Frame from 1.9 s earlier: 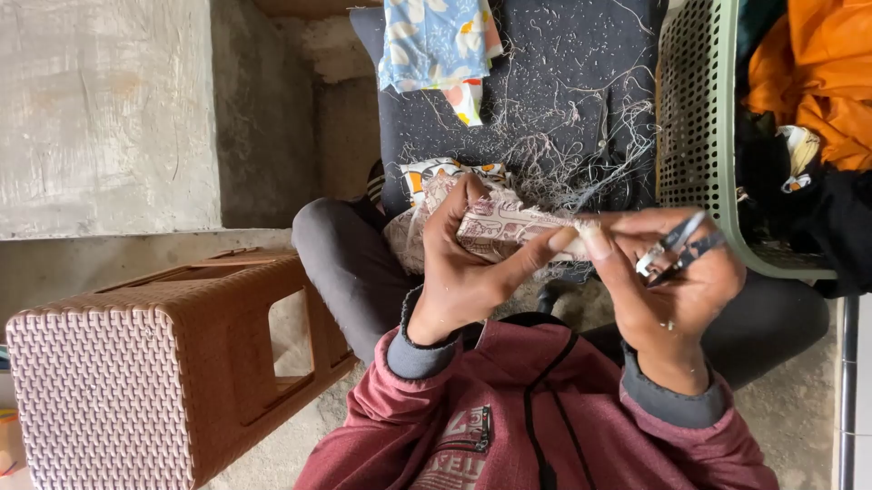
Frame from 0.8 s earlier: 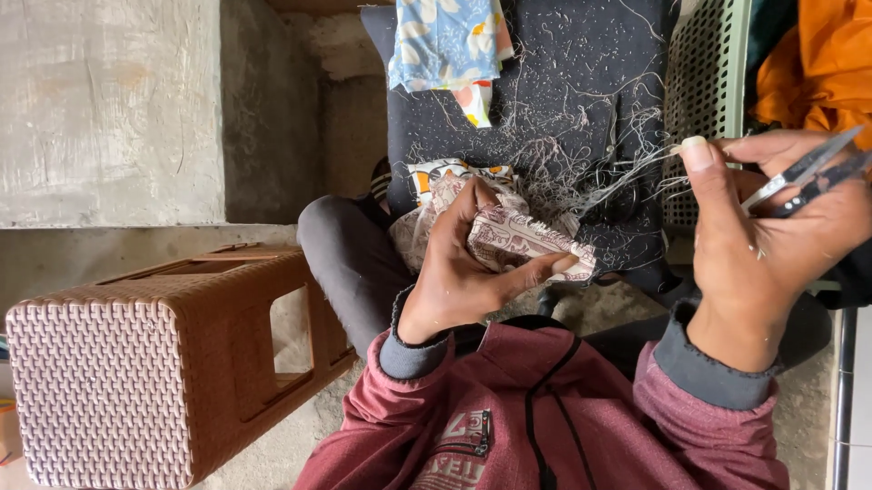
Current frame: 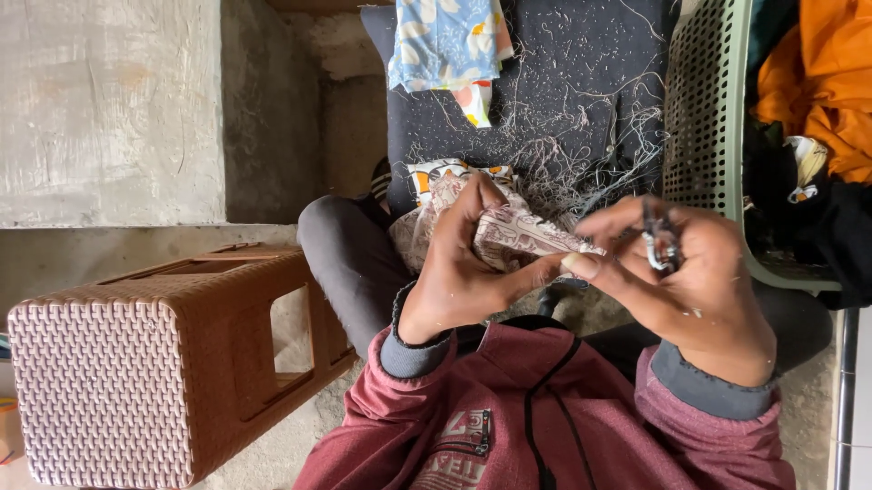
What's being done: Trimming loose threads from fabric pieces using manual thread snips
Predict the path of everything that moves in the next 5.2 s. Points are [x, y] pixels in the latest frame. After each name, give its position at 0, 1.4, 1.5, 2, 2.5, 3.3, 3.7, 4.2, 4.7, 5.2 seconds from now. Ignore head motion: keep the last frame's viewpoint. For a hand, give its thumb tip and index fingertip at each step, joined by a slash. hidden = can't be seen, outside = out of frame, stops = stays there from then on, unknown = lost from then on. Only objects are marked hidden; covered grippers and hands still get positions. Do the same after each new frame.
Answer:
cream fabric with maroon comic print: [501, 229] [528, 254] [534, 256] [526, 242] [533, 245] [507, 244] [493, 256] [500, 260] [497, 260] [491, 255]
black and silver thread snips: [659, 240] [756, 223] [759, 223] [743, 233] [742, 242] [739, 286] [706, 260] [631, 260] [634, 251] [645, 243]
left hand: [562, 254]/[500, 232] [507, 253]/[500, 259] [524, 266]/[511, 259] [502, 212]/[503, 218] [534, 224]/[519, 179] [554, 261]/[519, 231] [563, 296]/[505, 257] [568, 315]/[524, 260] [563, 314]/[516, 255] [558, 309]/[513, 248]
right hand: [574, 267]/[576, 241] [664, 231]/[671, 219] [662, 229]/[670, 219] [651, 241]/[654, 225] [653, 239]/[659, 239] [648, 279]/[657, 266] [629, 279]/[618, 238] [565, 279]/[561, 282] [570, 271]/[563, 272] [584, 252]/[583, 245]

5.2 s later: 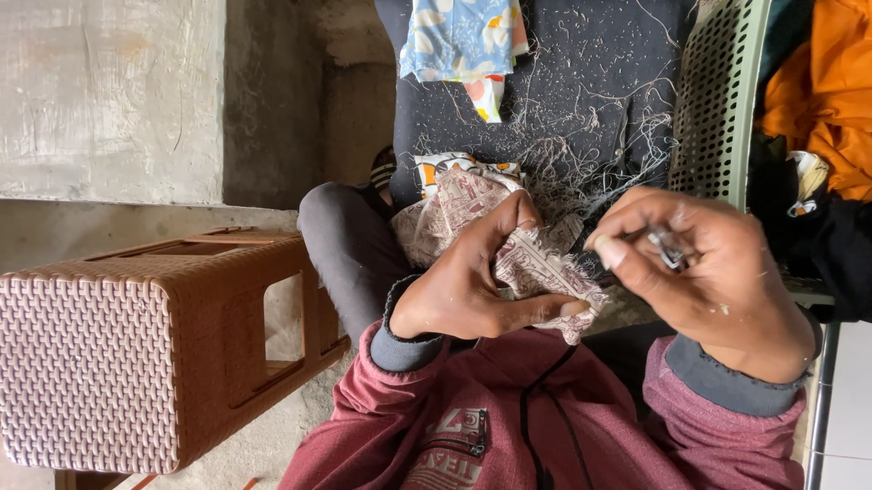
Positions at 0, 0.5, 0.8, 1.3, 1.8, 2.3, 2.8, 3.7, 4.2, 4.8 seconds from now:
cream fabric with maroon comic print: [511, 253] [510, 253] [511, 253] [491, 238] [485, 230] [485, 237] [485, 231] [490, 236] [485, 232] [484, 215]
black and silver thread snips: [668, 249] [641, 252] [649, 248] [695, 212] [670, 228] [644, 238] [626, 226] [625, 215] [735, 158] [668, 248]
left hand: [577, 311]/[534, 247] [575, 307]/[527, 249] [573, 309]/[526, 246] [552, 279]/[489, 227] [539, 260]/[481, 216] [536, 257]/[498, 229] [548, 240]/[492, 244] [557, 275]/[504, 239] [545, 261]/[499, 230] [552, 249]/[490, 220]
right hand: [605, 255]/[603, 248] [575, 268]/[570, 280] [585, 262]/[582, 266] [642, 210]/[626, 227] [599, 256]/[591, 206] [587, 238]/[589, 242] [579, 223]/[577, 233] [573, 210]/[565, 230] [665, 164]/[650, 178] [589, 253]/[593, 223]

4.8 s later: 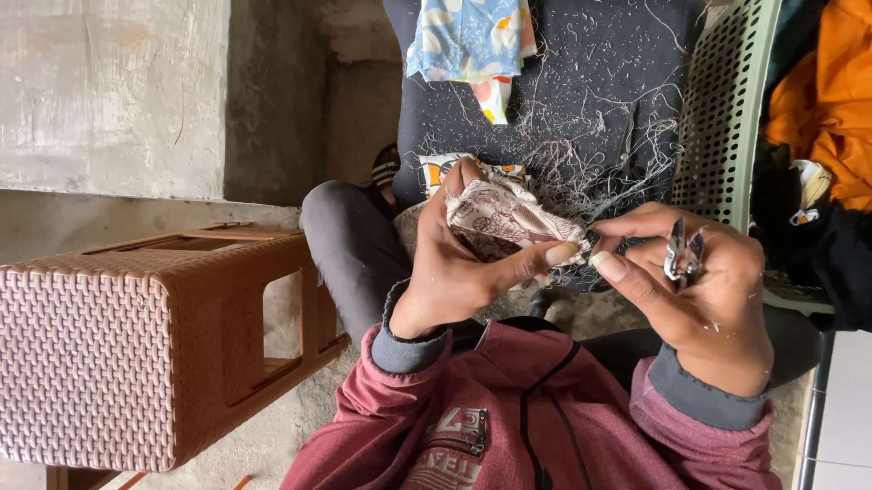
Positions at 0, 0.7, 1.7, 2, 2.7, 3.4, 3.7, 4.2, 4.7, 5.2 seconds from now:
cream fabric with maroon comic print: [499, 218] [509, 217] [564, 255] [554, 263] [502, 190] [528, 222] [542, 244] [535, 151] [497, 125] [526, 139]
black and silver thread snips: [681, 255] [664, 245] [682, 217] [631, 213] [657, 231] [675, 206] [705, 170] [646, 182] [772, 166] [798, 174]
left hand: [568, 254]/[505, 222] [583, 254]/[513, 212] [600, 212]/[600, 235] [647, 164]/[645, 183] outside/[312, 31] [546, 141]/[550, 24] [611, 207]/[589, 213] [635, 39]/[489, 103] outside/[348, 10] [503, 3]/[485, 27]
right hand: [601, 258]/[605, 227] [609, 238]/[591, 225] [610, 247]/[591, 187] [553, 217]/[559, 205] [595, 242]/[618, 263] [601, 232]/[600, 225] [627, 187]/[619, 173] [595, 235]/[596, 215] [676, 184]/[695, 169] [699, 171]/[696, 175]

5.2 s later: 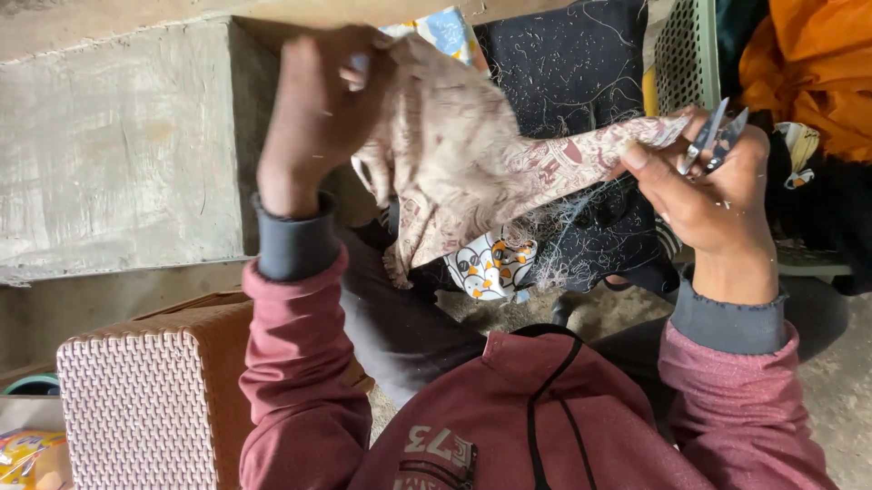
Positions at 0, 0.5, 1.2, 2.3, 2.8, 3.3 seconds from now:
cream fabric with maroon comic print: [456, 157] [444, 150] [433, 161] [523, 181] [471, 126] [451, 147]
black and silver thread snips: [711, 140] [659, 165] [651, 177] [603, 189] [511, 209] [606, 230]
left hand: [406, 51]/[398, 73] [535, 167]/[498, 195] [546, 189]/[552, 175] [536, 154]/[548, 152] outside/[465, 35] unknown
right hand: [623, 155]/[623, 159] [579, 187]/[584, 183] [576, 192]/[582, 154] [523, 202]/[528, 167] [457, 231]/[456, 220] [555, 248]/[564, 252]

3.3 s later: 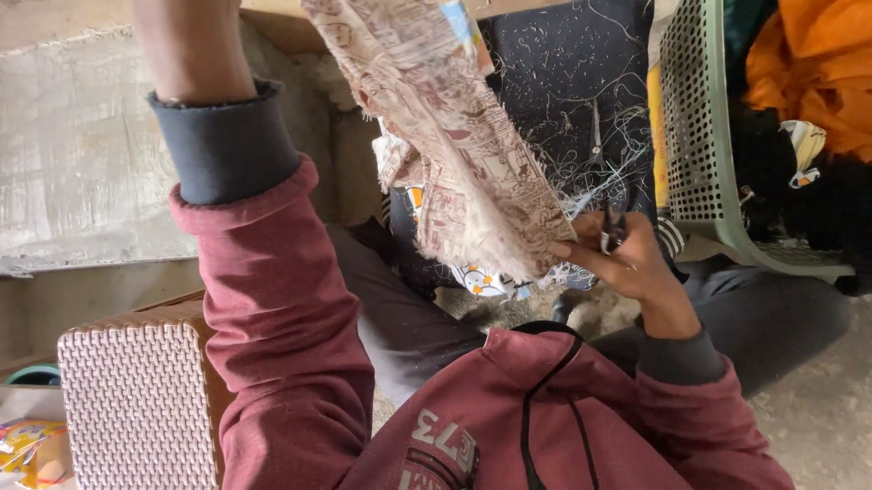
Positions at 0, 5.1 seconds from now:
cream fabric with maroon comic print: [456, 143] [460, 65]

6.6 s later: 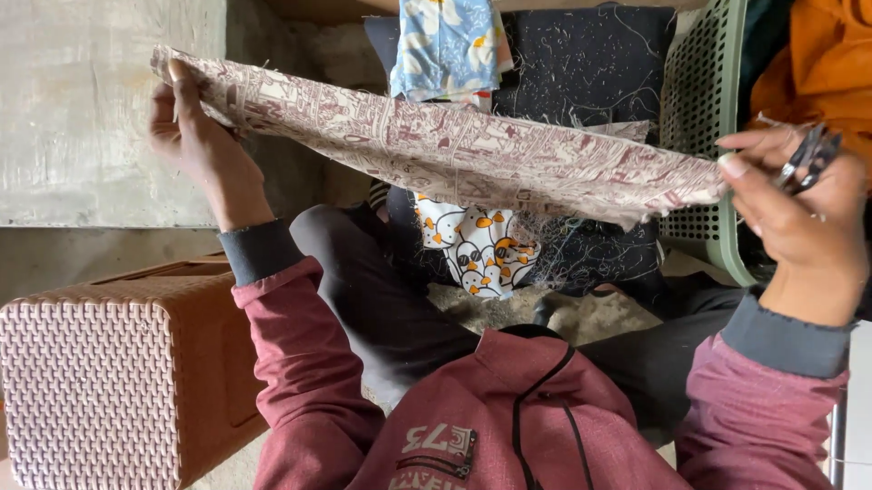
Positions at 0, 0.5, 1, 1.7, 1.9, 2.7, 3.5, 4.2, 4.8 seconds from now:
cream fabric with maroon comic print: [456, 147] [503, 173] [498, 164] [507, 166] [504, 167] stops
black and silver thread snips: [807, 159] [676, 216] [683, 231] [681, 236] [645, 239] [649, 231] [641, 245] [655, 244] [651, 250]
left hand: [174, 70]/[195, 90] [318, 118]/[307, 120] [559, 237]/[564, 219] [569, 244]/[536, 219] [571, 243]/[538, 220] [578, 256]/[541, 226] [567, 252]/[546, 212] [565, 251]/[544, 211] [553, 272]/[532, 234]
right hand: [724, 162]/[720, 145] [625, 232]/[618, 227] [628, 253]/[620, 242] [619, 254]/[689, 276] [586, 254]/[653, 272] [593, 227]/[598, 234] [584, 265]/[605, 266] [599, 244]/[601, 251] [600, 246]/[597, 262]

